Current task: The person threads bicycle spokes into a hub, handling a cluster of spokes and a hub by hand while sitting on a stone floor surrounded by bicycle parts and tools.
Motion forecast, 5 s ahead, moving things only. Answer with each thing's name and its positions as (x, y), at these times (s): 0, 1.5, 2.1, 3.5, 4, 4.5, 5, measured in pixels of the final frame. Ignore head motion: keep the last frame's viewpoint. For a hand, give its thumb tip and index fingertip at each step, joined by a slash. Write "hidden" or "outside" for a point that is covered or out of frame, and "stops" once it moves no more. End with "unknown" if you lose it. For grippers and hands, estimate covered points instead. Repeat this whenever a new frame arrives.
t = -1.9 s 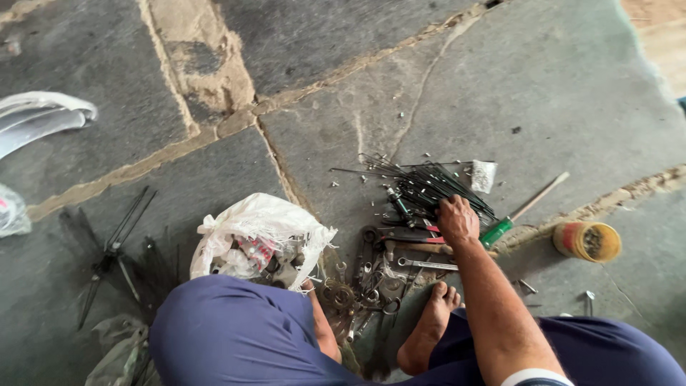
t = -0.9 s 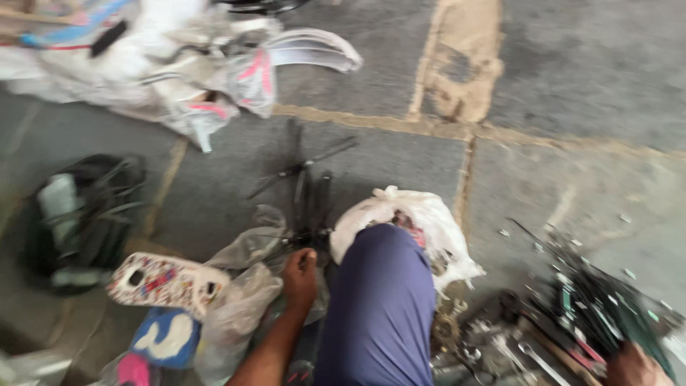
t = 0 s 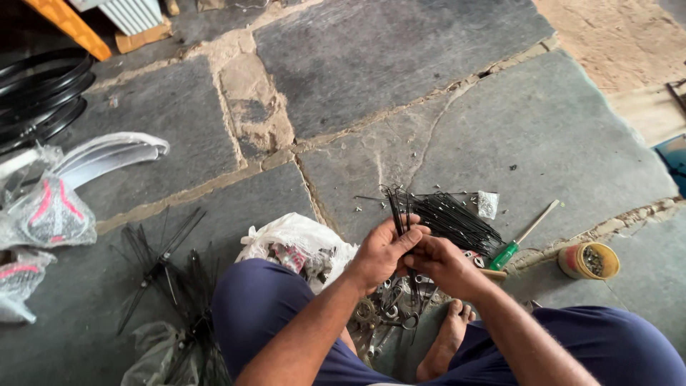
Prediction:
bunch of black spokes: (402, 225) (416, 241) (398, 227) (338, 213) (341, 217) (353, 193) (389, 208)
left hand: (416, 229)/(420, 222) (420, 247)/(431, 254) (405, 238)/(412, 245) (318, 183)/(334, 190) (324, 186)/(338, 193) (357, 196)/(365, 204) (396, 204)/(411, 222)
right hand: (405, 259)/(397, 253) (433, 230)/(433, 220) (468, 218)/(458, 206) (401, 256)/(396, 243) (390, 274)/(375, 257) (502, 235)/(499, 236) (421, 239)/(424, 224)

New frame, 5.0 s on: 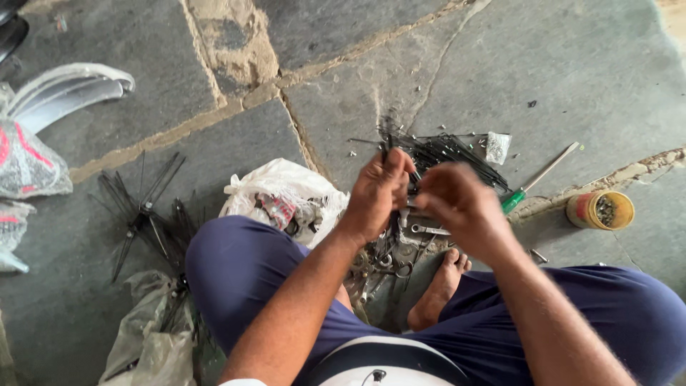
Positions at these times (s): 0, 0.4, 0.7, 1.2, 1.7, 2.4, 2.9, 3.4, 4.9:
black bicycle wheel hub: (413, 174) (415, 176) (416, 177) (405, 178) (394, 165) (371, 174) (351, 185) (364, 183) (345, 167)
bunch of black spokes: (387, 159) (465, 133) (521, 137) (501, 136) (523, 106) (439, 140) (506, 132) (500, 156) (436, 187)
left hand: (395, 154)/(412, 175) (470, 135)/(478, 140) (425, 166)/(404, 159) (409, 176)/(390, 164) (396, 136)/(392, 143) (342, 146)/(366, 149) (359, 168)/(361, 157) (375, 176)/(378, 160) (356, 158)/(362, 146)
right hand: (423, 195)/(428, 176) (458, 177)/(456, 170) (510, 148)/(500, 141) (501, 136)/(487, 130) (517, 110)/(505, 106) (421, 167)/(407, 163) (459, 164)/(454, 156) (457, 156)/(442, 156) (410, 179)/(411, 175)

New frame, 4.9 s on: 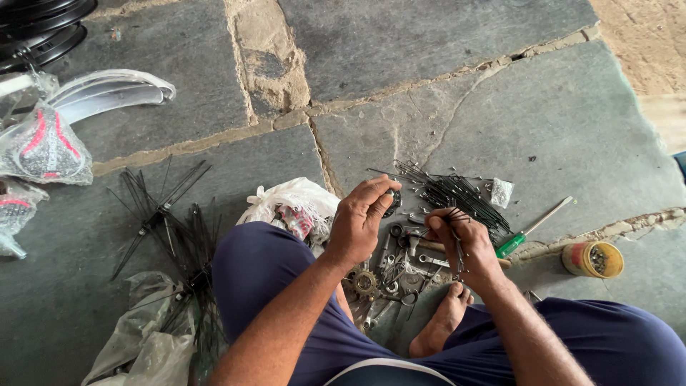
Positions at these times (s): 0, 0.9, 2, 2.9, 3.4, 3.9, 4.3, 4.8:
black bicycle wheel hub: (389, 202) (388, 203) (392, 208) (396, 213) (391, 212) stops
bunch of black spokes: (456, 233) (455, 231) (429, 230) (441, 228) (440, 229) (446, 225) (435, 222) (444, 226)
right hand: (432, 222)/(432, 219) (435, 215)/(428, 218) (412, 217)/(410, 211) (424, 201)/(416, 203) (425, 205)/(421, 202) (429, 197)/(420, 199) (421, 201)/(420, 197) (429, 200)/(426, 194)

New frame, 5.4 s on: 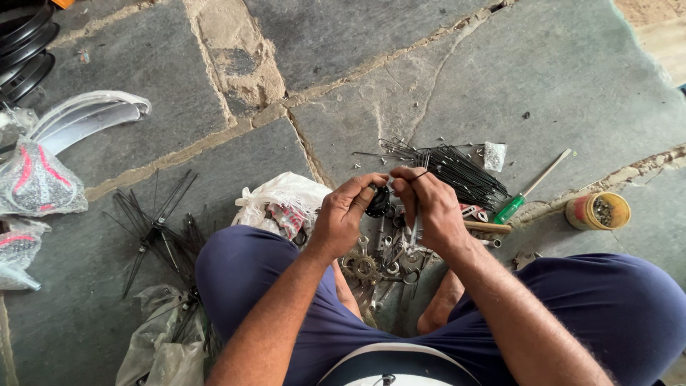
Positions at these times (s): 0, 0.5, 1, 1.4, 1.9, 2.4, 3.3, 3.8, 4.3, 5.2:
black bicycle wheel hub: (377, 200) (378, 198) (380, 201) (383, 202) (372, 197) (362, 201) (370, 198) stops
bunch of black spokes: (416, 198) (453, 196) (429, 195) (422, 195) (462, 186) (439, 194) (439, 194) (429, 203) (441, 194) (462, 169)
left hand: (371, 187)/(384, 178) (380, 192)/(384, 180) (382, 201)/(391, 192) (383, 204)/(392, 194) (382, 195)/(378, 185) (382, 194)/(369, 187) (378, 190)/(369, 184) (376, 187)/(370, 177) (376, 188)/(374, 177) (378, 189)/(380, 178)
right hand: (396, 182)/(395, 173) (438, 180)/(434, 178) (406, 192)/(398, 182) (405, 190)/(405, 186) (440, 174)/(429, 177) (417, 185)/(409, 190) (415, 177)/(407, 178) (404, 185)/(405, 181) (415, 174)/(406, 176) (438, 163)/(423, 167)

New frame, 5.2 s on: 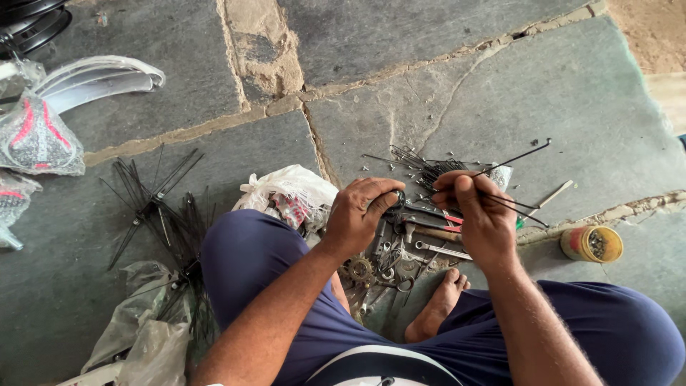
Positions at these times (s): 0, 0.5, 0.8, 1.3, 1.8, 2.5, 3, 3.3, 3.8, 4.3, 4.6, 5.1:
black bicycle wheel hub: (393, 202) (400, 205) (393, 205) (393, 205) (395, 207) (396, 208) (394, 210) (382, 203) (384, 192) (388, 182) stops
bunch of black spokes: (485, 188) (423, 217) (494, 177) (485, 171) (435, 189) (451, 179) hidden hidden hidden hidden hidden hidden
left hand: (399, 196)/(401, 185) (401, 197)/(407, 186) (399, 194)/(403, 184) (398, 194)/(404, 184) (398, 195)/(407, 185) (397, 192)/(404, 184) (395, 193)/(404, 184) (378, 194)/(386, 184) (384, 190)/(387, 179) (386, 187)/(391, 173) (385, 185)/(389, 173) (384, 181)/(388, 170)
right hand: (462, 179)/(445, 180) (421, 195)/(416, 188) (468, 172)/(451, 180) (455, 168)/(438, 174) (415, 186)/(421, 180) (426, 178)/(420, 179) (393, 192)/(408, 172) (450, 135)/(451, 103) (450, 213)/(454, 200) (449, 211)/(449, 210) (450, 214)/(450, 213) (460, 186)/(462, 184)

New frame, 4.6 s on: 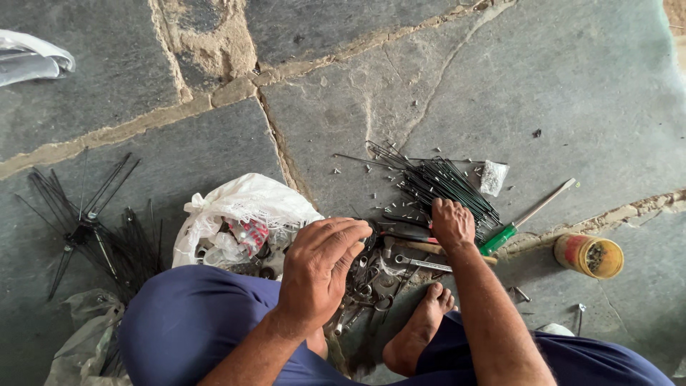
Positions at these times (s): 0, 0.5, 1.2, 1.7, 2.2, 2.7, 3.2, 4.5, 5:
black bicycle wheel hub: (366, 239) (359, 242) (394, 263) (394, 262) (390, 255) (390, 254) (379, 256) (382, 255) (384, 259)
small bunch of black spokes: hidden (450, 180) (492, 197) (479, 206) (446, 224) (410, 239) (472, 223) (431, 245) (454, 237)
left hand: (362, 244)/(367, 228) (360, 239)/(365, 224) (400, 280)/(405, 270) (398, 270)/(404, 262) (391, 258)/(400, 251) (389, 260)/(397, 248) (380, 249)/(388, 241) (377, 247)/(389, 238) (381, 252)/(391, 242)
right hand: (439, 212)/(440, 210) (451, 186)/(453, 183) (510, 185)/(501, 173) (488, 197)/(484, 182) (445, 235)/(433, 222) (406, 254)/(400, 234) (458, 228)/(453, 217) (428, 248)/(429, 235) (441, 236)/(441, 226)

